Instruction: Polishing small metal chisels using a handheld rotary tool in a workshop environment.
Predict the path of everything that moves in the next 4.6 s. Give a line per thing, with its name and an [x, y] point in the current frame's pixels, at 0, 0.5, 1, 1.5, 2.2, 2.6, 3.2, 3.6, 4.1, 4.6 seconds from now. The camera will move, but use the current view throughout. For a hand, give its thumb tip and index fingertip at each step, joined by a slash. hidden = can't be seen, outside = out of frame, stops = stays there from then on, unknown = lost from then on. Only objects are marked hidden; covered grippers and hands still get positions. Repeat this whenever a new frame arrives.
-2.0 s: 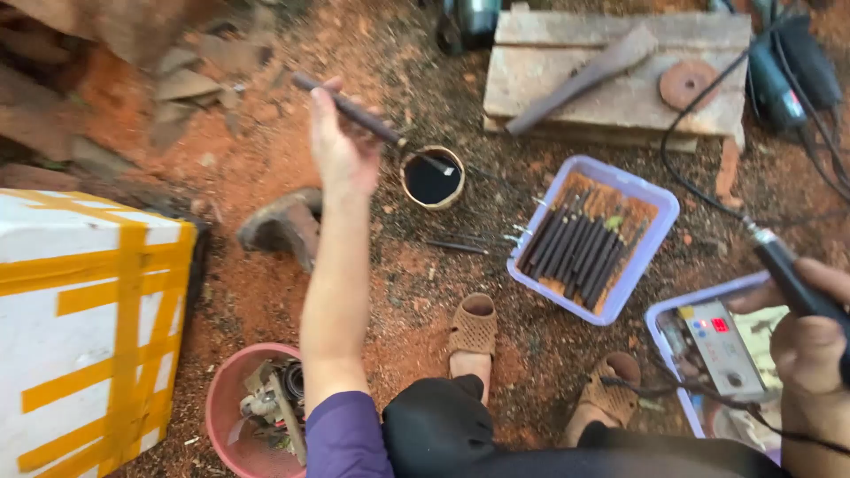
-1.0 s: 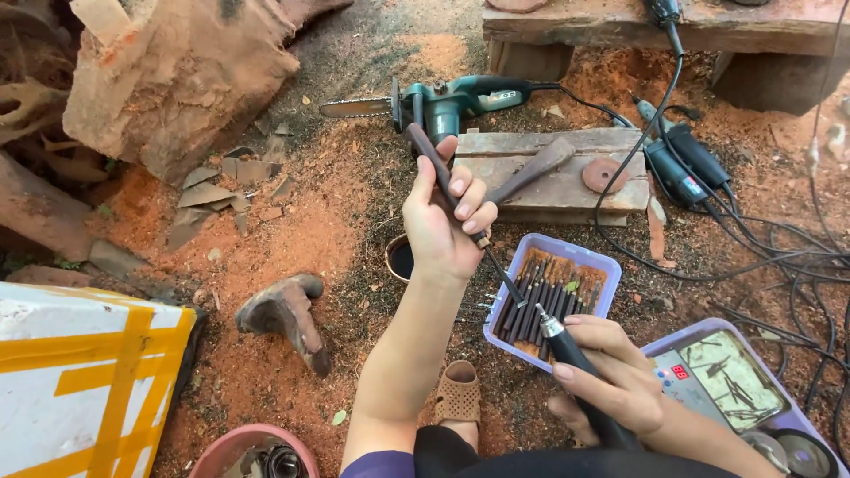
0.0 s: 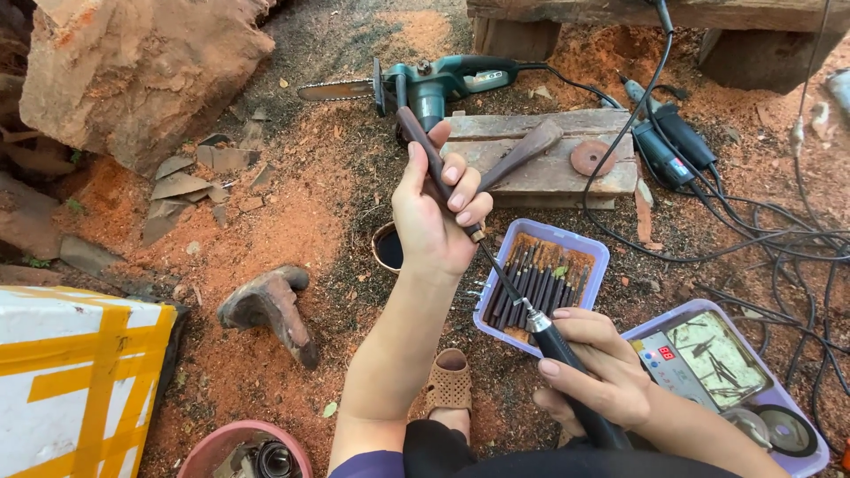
thick wooden-handled chisel: [457, 204] [458, 207] [459, 207] [457, 206] [455, 205] [457, 206] [455, 207] [450, 204] [452, 205] [494, 203]
black handheld rotary tool: [574, 381] [567, 383] [566, 383] [570, 382] [567, 380] [568, 380] [567, 380] [588, 374] [661, 349] [673, 361]
left hand: [411, 146]/[442, 124] [415, 147]/[446, 126] [416, 148]/[448, 127] [415, 149]/[445, 127] [415, 149]/[445, 127] [415, 149]/[445, 127] [415, 149]/[444, 128] [411, 148]/[441, 128] [427, 181]/[448, 172] [499, 209]/[511, 194]
right hand: [537, 394]/[542, 367] [533, 395]/[535, 370] [531, 395]/[534, 372] [534, 391]/[536, 367] [529, 386]/[534, 364] [528, 387]/[533, 365] [528, 388]/[532, 364] [542, 384]/[549, 353] [624, 332]/[639, 303] [625, 349]/[648, 315]

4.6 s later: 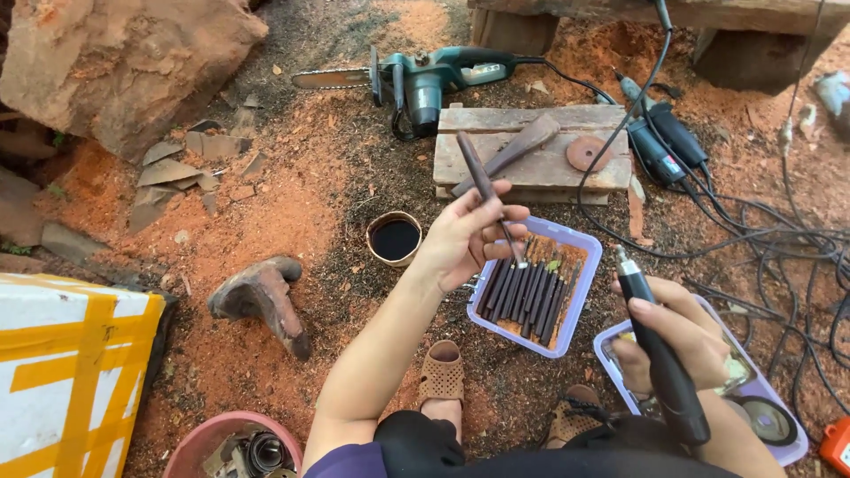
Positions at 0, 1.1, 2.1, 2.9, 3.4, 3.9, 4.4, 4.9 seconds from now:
black handheld rotary tool: [661, 351] [658, 377] [624, 366] [618, 368] stops
left hand: [492, 201]/[504, 186] [512, 224]/[531, 212] [515, 228]/[528, 211] [515, 229]/[528, 214] stops
right hand: [615, 339]/[638, 306] [613, 361]/[628, 308] [585, 345]/[597, 304] [577, 349]/[584, 307] [576, 349]/[582, 313] [577, 349]/[584, 312] [574, 346]/[581, 310] [569, 343]/[578, 312]

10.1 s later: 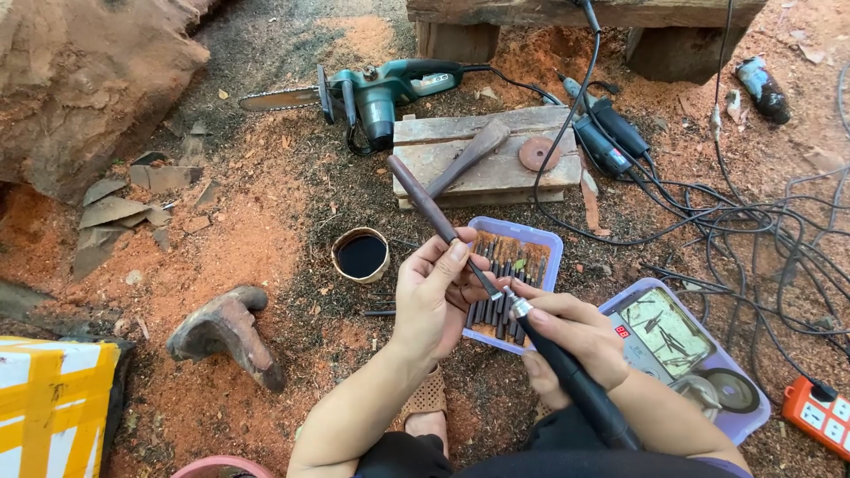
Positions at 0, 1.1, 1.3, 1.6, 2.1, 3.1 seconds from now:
thick wooden-handled chisel: [444, 227] [423, 234] [415, 233] [407, 236] [363, 220] [310, 316]
black handheld rotary tool: [572, 374] [621, 351] [624, 352] [623, 355] [636, 351] hidden
left hand: [459, 249]/[471, 235] [461, 260]/[444, 249] [460, 259]/[443, 249] [461, 265]/[442, 254] [418, 250]/[402, 236] [344, 300]/[339, 298]
right hand: [530, 349]/[536, 314] [576, 325]/[593, 285] [607, 283]/[575, 280] [577, 325]/[595, 284] [612, 277]/[574, 289] [717, 382]/[709, 334]

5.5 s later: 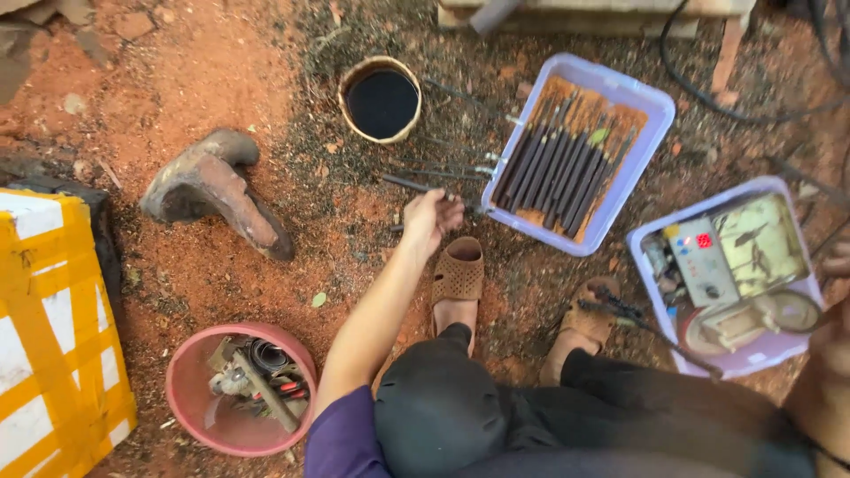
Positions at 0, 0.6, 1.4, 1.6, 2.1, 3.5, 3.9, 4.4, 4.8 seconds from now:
slim wooden-handled chisel: [428, 191] [520, 301] [574, 390] [578, 385] [575, 388] [571, 380] [571, 382] [572, 382] [568, 375]
left hand: [439, 194]/[445, 195] [524, 300]/[531, 270] [561, 348]/[576, 305] [563, 346]/[578, 307] [564, 353]/[579, 308] [559, 347]/[575, 306] [557, 347]/[575, 308] [556, 347]/[572, 308] [553, 343]/[568, 304]

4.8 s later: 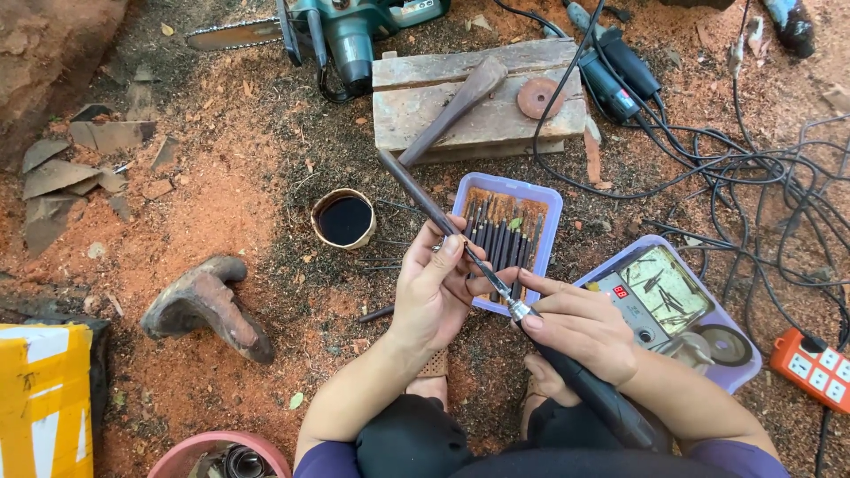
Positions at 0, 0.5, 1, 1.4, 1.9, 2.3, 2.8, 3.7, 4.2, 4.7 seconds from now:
black handheld rotary tool: [586, 378] [585, 377] [585, 376] [587, 375] [582, 376] [581, 377] [580, 377] [584, 377] [618, 359] [626, 352]
slim wooden-handled chisel: [445, 224] [444, 223] [443, 224] [444, 223] [444, 223] [443, 223] [445, 226] [444, 227] [432, 221] [417, 222]
left hand: [451, 241]/[459, 223] [452, 239]/[459, 222] [453, 240]/[459, 220] [452, 242]/[458, 222] [451, 242]/[458, 223] [452, 242]/[458, 224] [450, 243]/[457, 228] [450, 243]/[458, 226] [452, 253]/[458, 227] [449, 260]/[451, 235]
right hand: [532, 354]/[526, 326] [531, 350]/[526, 322] [531, 349]/[525, 321] [536, 344]/[533, 320] [530, 355]/[525, 326] [531, 353]/[525, 325] [530, 358]/[522, 324] [526, 354]/[526, 327] [571, 336]/[580, 300] [584, 332]/[591, 286]

